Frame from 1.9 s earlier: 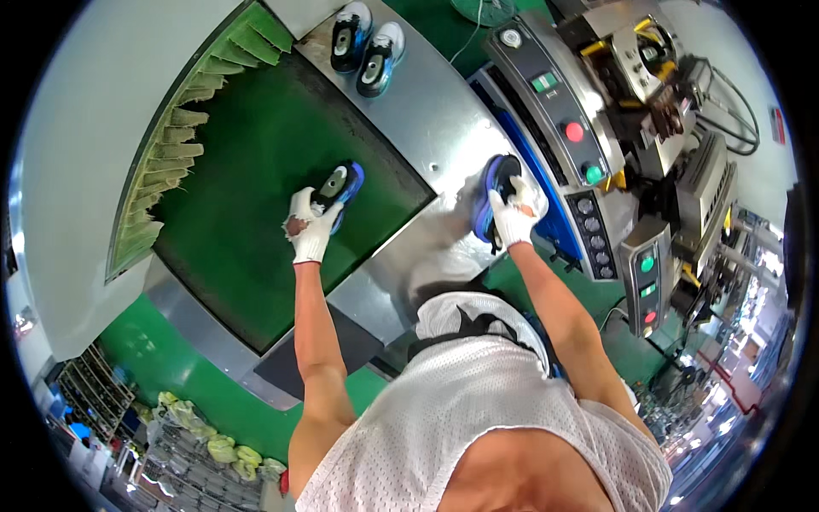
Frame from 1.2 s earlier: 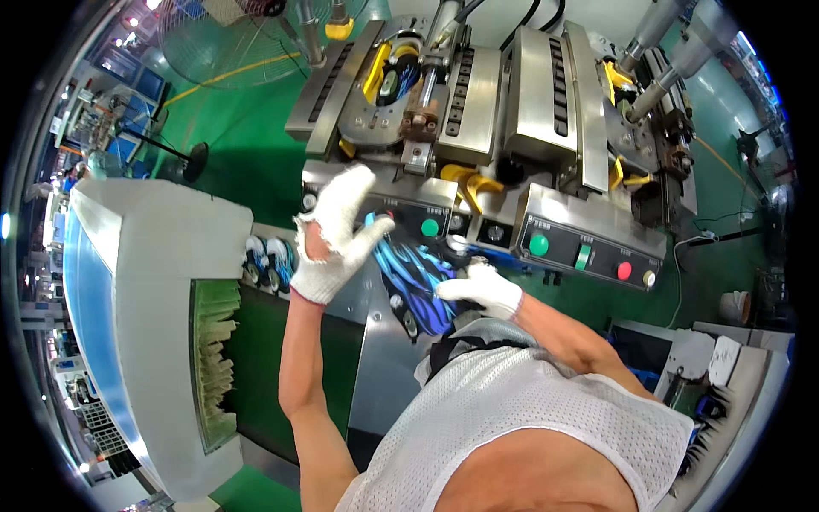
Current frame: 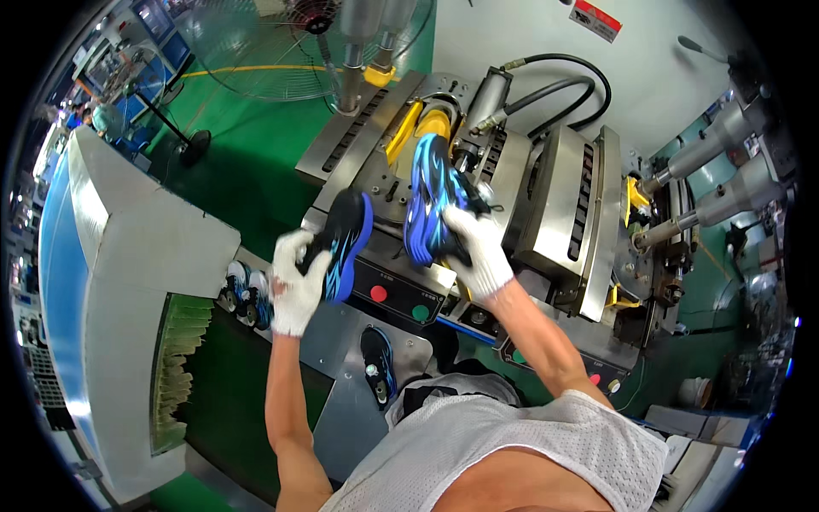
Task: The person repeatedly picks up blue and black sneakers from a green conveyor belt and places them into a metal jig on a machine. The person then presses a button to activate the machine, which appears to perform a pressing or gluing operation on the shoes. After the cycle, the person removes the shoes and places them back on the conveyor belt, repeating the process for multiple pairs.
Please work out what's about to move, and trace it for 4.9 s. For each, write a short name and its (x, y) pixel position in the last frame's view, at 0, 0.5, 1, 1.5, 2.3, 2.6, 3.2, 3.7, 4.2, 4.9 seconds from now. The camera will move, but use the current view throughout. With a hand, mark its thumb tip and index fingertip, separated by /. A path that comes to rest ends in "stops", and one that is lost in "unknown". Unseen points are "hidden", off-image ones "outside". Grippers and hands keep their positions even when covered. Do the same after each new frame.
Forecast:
black and blue sneaker: (438, 198) (430, 145) (436, 139) (383, 178) stops
black and blue sneaker: (377, 365) (377, 365) (377, 365) (377, 365) (389, 367) (469, 414) outside outside hidden hidden
black and blue sneaker: (340, 244) (330, 393) (329, 394) (332, 393) (342, 385) (440, 387) (617, 488) (635, 489) hidden hidden
left hand: (325, 256)/(311, 238) (334, 407)/(319, 400) (343, 407)/(320, 406) (351, 403)/(323, 401) (351, 396)/(326, 392) (435, 412)/(409, 392) (598, 493)/(616, 471) (620, 493)/(632, 478) (317, 378)/(312, 375) (189, 400)/(180, 403)
right hand: (450, 213)/(448, 206) (421, 139)/(429, 138) (432, 136)/(434, 134) (398, 297)/(397, 259) (393, 370)/(403, 373) (473, 422)/(482, 408) outside outside (518, 417)/(525, 398) (440, 401)/(449, 380)

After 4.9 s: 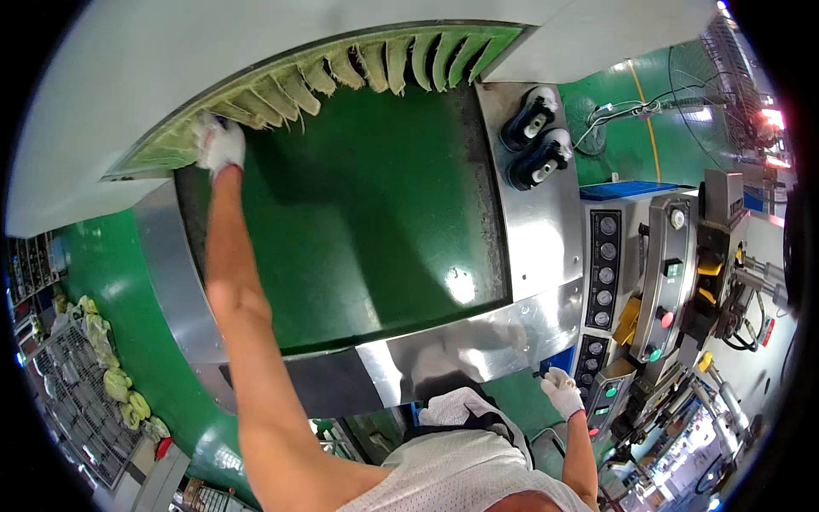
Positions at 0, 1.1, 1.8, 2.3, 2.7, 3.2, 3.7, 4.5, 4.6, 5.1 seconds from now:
black and blue sneaker: hidden hidden (673, 413) (660, 370) (673, 394) (594, 399) (545, 310) (547, 320) (546, 319) (550, 328)
black and blue sneaker: hidden (571, 391) (632, 484) (620, 487) (635, 468) (664, 363) (670, 363) hidden hidden hidden
left hand: (231, 123)/(211, 116) (523, 369)/(527, 359) (657, 411)/(669, 396) (654, 370)/(662, 351) (671, 386)/(673, 368) (573, 403)/(577, 372) (527, 326)/(519, 300) (442, 154)/(436, 134) (387, 104)/(376, 87) (299, 52)/(286, 51)
right hand: (545, 384)/(555, 370) (517, 384)/(539, 353) (599, 472)/(605, 458) (585, 480)/(583, 468) (603, 460)/(604, 454) (661, 356)/(655, 357) (664, 358)/(670, 359) (544, 323)/(569, 311) (548, 321)/(569, 312) (556, 332)/(574, 320)

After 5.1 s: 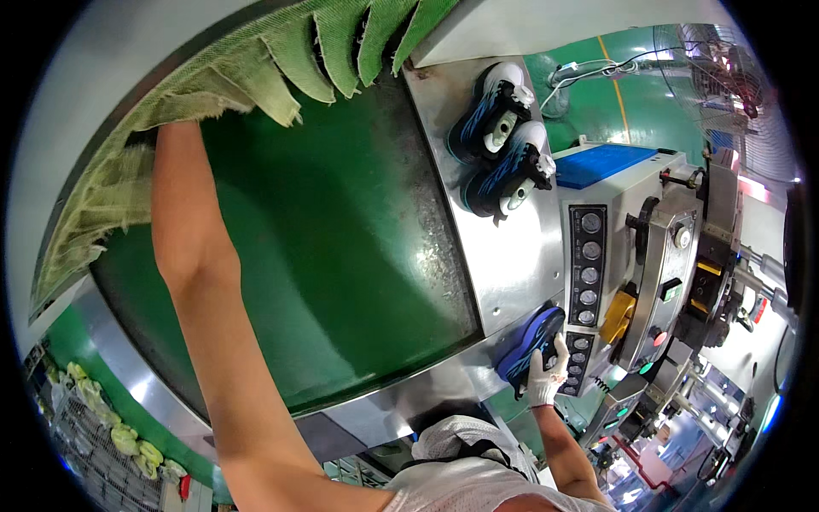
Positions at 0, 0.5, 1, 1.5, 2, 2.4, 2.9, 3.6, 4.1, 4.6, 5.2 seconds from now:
black and blue sneaker: (696, 238) (696, 238) (696, 238) (696, 238) (696, 238) (696, 238) (709, 240) (515, 346) (457, 320) (468, 319) (492, 312)
black and blue sneaker: hidden hidden (409, 369) (443, 378) (674, 453) (705, 436) (702, 415) (697, 242) (693, 234) (716, 266) (752, 333)
left hand: (192, 70)/(180, 72) (221, 85)/(201, 88) (357, 357)/(335, 338) (400, 318)/(382, 286) (633, 392)/(649, 369) (703, 257)/(713, 230) (714, 245)/(722, 215) (509, 358)/(504, 344) (456, 351)/(427, 337) (470, 336)/(442, 318) (488, 338)/(468, 311)
right hand: (539, 353)/(559, 337) (540, 350)/(560, 335) (530, 340)/(551, 330) (546, 380)/(561, 350) (640, 411)/(637, 400) (653, 436)/(660, 400) (648, 417)/(645, 390) (680, 209)/(680, 206) (673, 201)/(670, 205) (698, 223)/(704, 217) (559, 341)/(587, 311)

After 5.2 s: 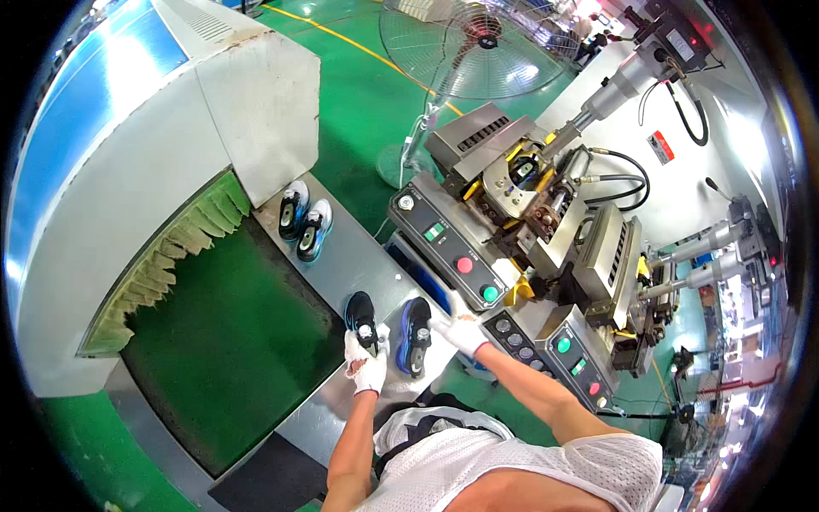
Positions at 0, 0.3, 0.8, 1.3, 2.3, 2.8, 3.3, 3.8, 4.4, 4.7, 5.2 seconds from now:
black and blue sneaker: (362, 324) (370, 328) (385, 313) (454, 368) outside outside stops
black and blue sneaker: (413, 337) (412, 338) (411, 328) (477, 388) outside outside stops
black and blue sneaker: hidden hidden hidden hidden hidden hidden (135, 320) (135, 320) (155, 336) (165, 343) (183, 355)
left hand: (383, 351)/(351, 332) (387, 357)/(358, 335) (391, 342)/(371, 317) (438, 394)/(422, 370) outside (537, 488)/(548, 477) (330, 394)/(313, 387) (315, 354)/(308, 348) (131, 307)/(119, 310) (127, 321)/(121, 320) (193, 370)/(184, 367)
right hand: (434, 325)/(452, 293) (407, 343)/(428, 326) (404, 339)/(419, 336) (478, 396)/(483, 389) outside (586, 508)/(591, 508) (500, 431)/(505, 418) (463, 375)/(464, 362) (383, 363)/(388, 335) (380, 362)/(385, 333) (367, 359)/(376, 328)

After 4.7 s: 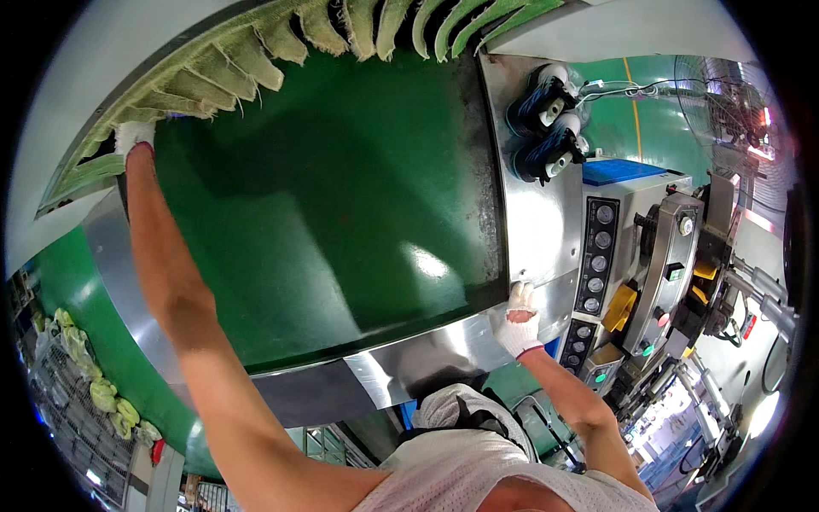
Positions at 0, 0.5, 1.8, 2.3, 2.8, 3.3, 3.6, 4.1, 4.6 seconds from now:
black and blue sneaker: (656, 374) (656, 374) (656, 374) (648, 344) (638, 399) (528, 318) (533, 300) (545, 311) (544, 293)
black and blue sneaker: (213, 222) (248, 251) (619, 455) (611, 450) (653, 383) (648, 343) (652, 360) stops
left hand: (143, 124)/(135, 122) (248, 256)/(233, 249) (651, 385)/(660, 368) (651, 354)/(654, 344) (639, 400)/(650, 387) (528, 325)/(527, 302) (533, 315)/(532, 286) (542, 344)/(538, 306) (424, 161)/(414, 142)
right hand: (493, 311)/(519, 286) (485, 301)/(511, 272) (601, 462)/(608, 434) (595, 455)/(595, 440) (653, 377)/(650, 374) (647, 339)/(642, 342) (646, 369)/(657, 368) (573, 359)/(603, 343) (544, 305)/(563, 291)

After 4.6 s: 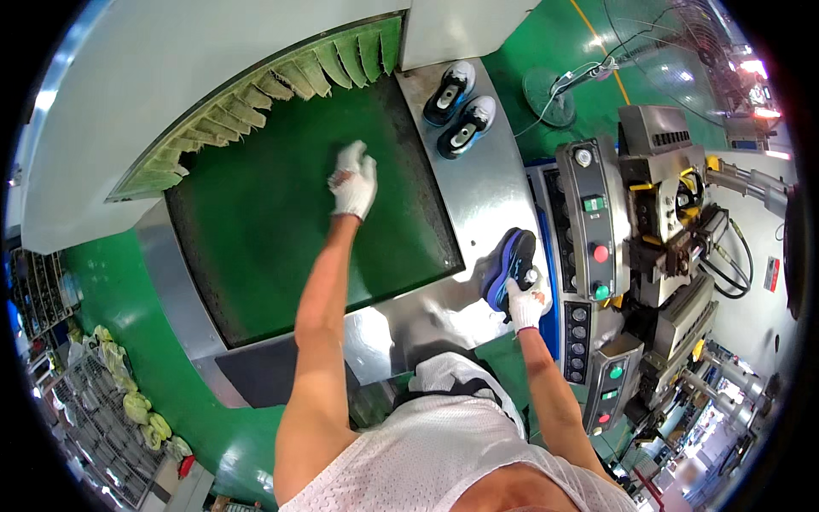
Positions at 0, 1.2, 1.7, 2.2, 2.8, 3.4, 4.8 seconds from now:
black and blue sneaker: (511, 269) (501, 217) (511, 279) (513, 283) stops
black and blue sneaker: (687, 192) (687, 192) (687, 192) (687, 192) (687, 192) (701, 201) (444, 263)
black and blue sneaker: hidden (315, 101) (402, 257) (602, 330) (654, 344) (655, 347) (656, 183)
left hand: (368, 157)/(361, 146) (322, 106)/(307, 90) (400, 260)/(379, 243) (629, 318)/(635, 263) (689, 217)/(699, 187) (700, 198)/(702, 167) (448, 288)/(424, 269)
right hand: (509, 278)/(531, 265) (495, 224)/(520, 210) (499, 291)/(526, 280) (615, 338)/(601, 314) (642, 371)/(642, 342) (651, 369)/(648, 350) (661, 167)/(654, 169)

